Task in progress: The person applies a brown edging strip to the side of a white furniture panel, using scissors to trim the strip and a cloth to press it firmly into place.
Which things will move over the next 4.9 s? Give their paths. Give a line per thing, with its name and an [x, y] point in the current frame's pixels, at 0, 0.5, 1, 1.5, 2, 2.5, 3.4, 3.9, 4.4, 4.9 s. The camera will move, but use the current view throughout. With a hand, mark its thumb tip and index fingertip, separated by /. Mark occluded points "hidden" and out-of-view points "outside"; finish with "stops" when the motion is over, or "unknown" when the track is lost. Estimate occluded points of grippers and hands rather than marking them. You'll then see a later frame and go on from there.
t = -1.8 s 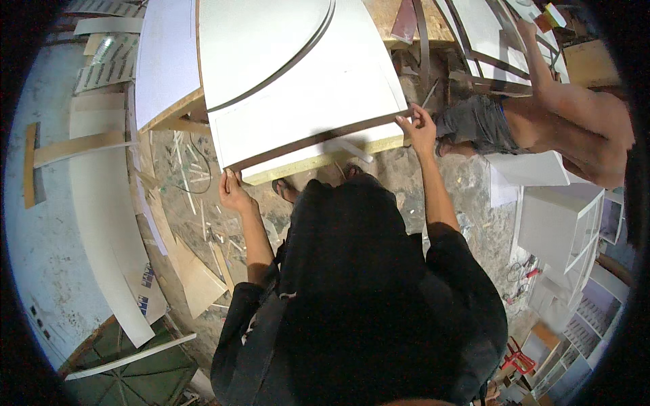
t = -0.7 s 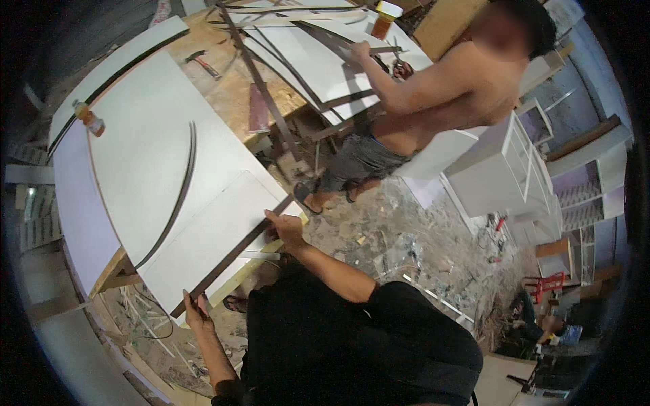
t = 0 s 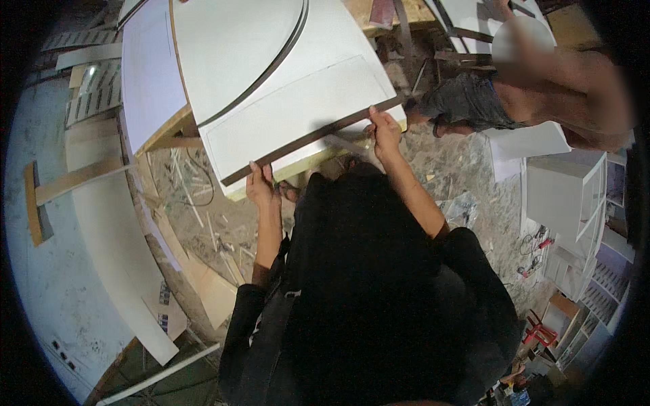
white panel with brown edging: [302, 120] [294, 120] [300, 118] [299, 115] [291, 114] [291, 112] [283, 84] [277, 79] [270, 82] [267, 84]
left hand: [254, 163]/[260, 165] [257, 163]/[265, 169] [275, 155]/[280, 159] [284, 158]/[269, 150] [285, 153]/[285, 140] [286, 152]/[283, 137] [197, 120]/[190, 113] [188, 106]/[185, 101] [197, 107]/[191, 101] [225, 91]/[220, 85]
right hand: [374, 109]/[375, 119] [379, 108]/[375, 115] [360, 117]/[363, 123] [377, 123]/[381, 106] [370, 114]/[359, 101] [370, 115]/[358, 98] [374, 43]/[368, 34] [364, 27]/[359, 21] [335, 42]/[329, 29] [299, 53]/[298, 47]

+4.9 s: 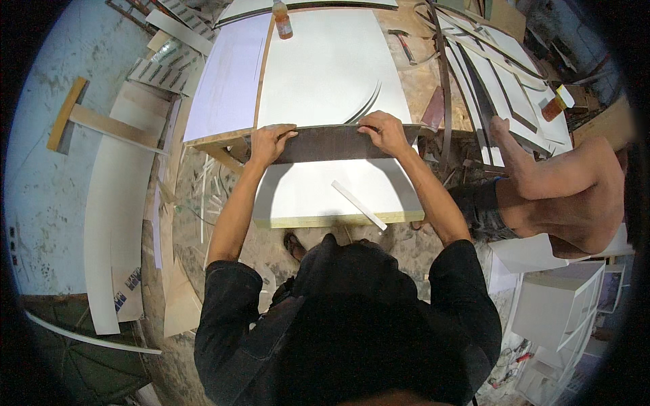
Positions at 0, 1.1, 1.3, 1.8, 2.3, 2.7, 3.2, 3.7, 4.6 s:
white panel with brown edging: [331, 143] [334, 151] [341, 167] [352, 180] [392, 192] hidden hidden hidden hidden
left hand: [296, 133]/[293, 127] [292, 154]/[290, 144] [290, 184]/[293, 170] [302, 208]/[301, 192] [343, 254]/[346, 247] [418, 304]/[421, 297] [438, 337]/[440, 335] [498, 387]/[501, 385] [523, 403]/[523, 401]
right hand: [363, 129]/[363, 124] [381, 153]/[370, 134] [399, 180]/[389, 165] [397, 198]/[390, 184] [384, 316]/[388, 316] [318, 371]/[314, 370] [390, 390]/[384, 388] outside outside

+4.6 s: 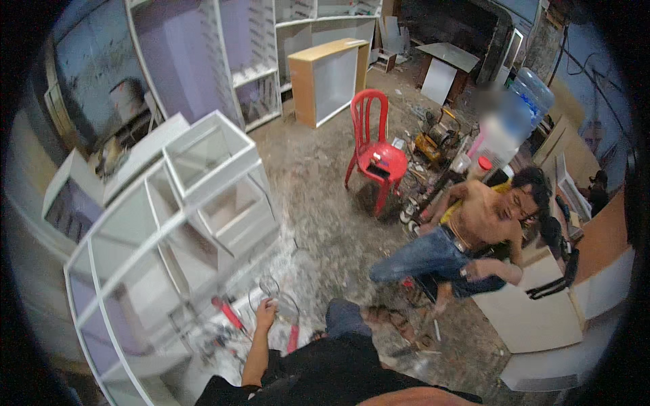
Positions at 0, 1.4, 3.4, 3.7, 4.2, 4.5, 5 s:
cloth-wrapped block: hidden hidden [360, 15] [363, 17] [379, 16] [398, 41] [405, 54]
left hand: [281, 301]/[279, 297] [331, 105]/[326, 107] [365, 19]/[363, 19] [365, 17]/[363, 17] [380, 11]/[378, 12] [395, 38]/[394, 39] [410, 55]/[409, 55]
right hand: [390, 342]/[390, 341] [371, 133]/[370, 137] [416, 72]/[415, 74] [415, 65]/[414, 66] [408, 67]/[408, 68] [392, 57]/[392, 59] [405, 52]/[402, 56]

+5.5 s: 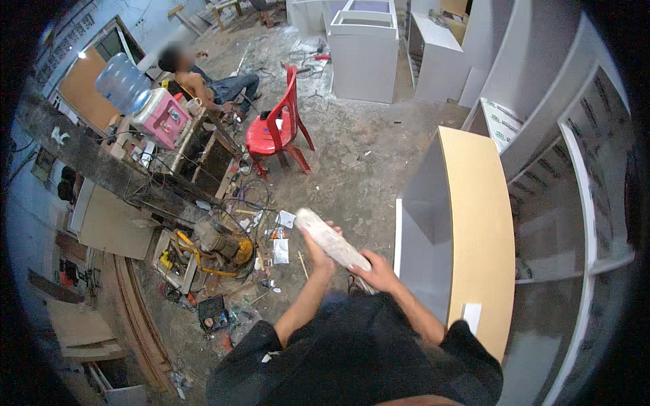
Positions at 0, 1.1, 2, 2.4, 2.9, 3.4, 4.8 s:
cloth-wrapped block: [332, 241] [296, 26] [271, 13] [245, 11] [239, 15] [234, 18] [225, 1]
left hand: [297, 232]/[322, 221] [277, 41]/[288, 42] [242, 30]/[245, 31] [237, 50]/[237, 53] [209, 30]/[209, 33] [211, 32]/[212, 34] [223, 7]/[224, 10]
right hand: [348, 271]/[353, 258] [312, 43]/[313, 44] [278, 24]/[281, 23] [247, 18]/[250, 18] [253, 27]/[256, 28] [237, 24]/[240, 24] [225, 6]/[226, 6]

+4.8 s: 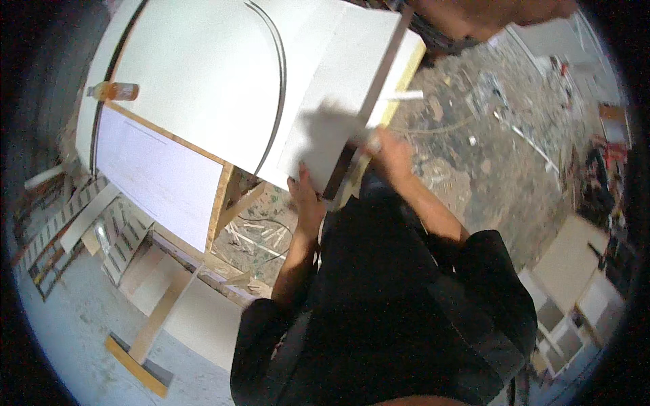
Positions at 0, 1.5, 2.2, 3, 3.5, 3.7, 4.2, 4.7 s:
white panel with brown edging: [340, 101] [339, 93] [339, 92] [325, 115] [333, 107] stops
cloth-wrapped block: [350, 130] [413, 4] [308, 180] [375, 13] [223, 80] stops
short white stick: [404, 95] [404, 95] [404, 95] [401, 96] [399, 96] [399, 97] [457, 52] [381, 16]
left hand: [302, 165]/[300, 167] [281, 161]/[282, 166] [293, 154]/[302, 150] [285, 168]/[275, 173] [284, 171]/[271, 177] [284, 170]/[272, 171] [281, 167]/[266, 167] [297, 201]/[299, 202]
right hand: [368, 147]/[373, 137] [415, 23]/[432, 24] [330, 185]/[341, 170] [375, 24]/[385, 15] [318, 54]/[317, 51] [403, 95]/[407, 85] [473, 75]/[475, 67] [397, 33]/[401, 35]

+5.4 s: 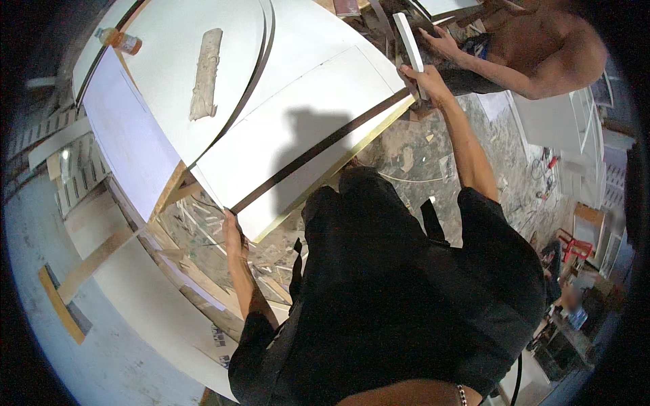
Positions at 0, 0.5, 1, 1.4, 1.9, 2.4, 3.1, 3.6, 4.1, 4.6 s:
white panel with brown edging: [303, 124] [303, 128] [305, 129] [299, 128] [292, 130] [285, 137] stops
short white stick: [409, 46] [447, 122] [362, 154] hidden hidden hidden hidden hidden hidden hidden
curved brown edging strips: [252, 81] [252, 81] [252, 81] [252, 81] [252, 81] [252, 81] [244, 93] [197, 80] [205, 108] [223, 209]
left hand: [226, 209]/[239, 208] [225, 209]/[241, 198] [222, 205]/[239, 194] [222, 200]/[239, 191] [225, 197]/[243, 194] [189, 206]/[207, 216] [254, 85]/[247, 80] [214, 77]/[216, 80] [218, 111]/[214, 101] [220, 205]/[225, 197]
right hand: [403, 69]/[404, 77] [433, 141]/[443, 133] [358, 157]/[363, 141] [348, 151]/[354, 138] [414, 179]/[414, 176] [395, 180]/[396, 180] [336, 251]/[339, 251] [333, 237]/[334, 239] [351, 202]/[353, 196] [239, 168]/[247, 148]

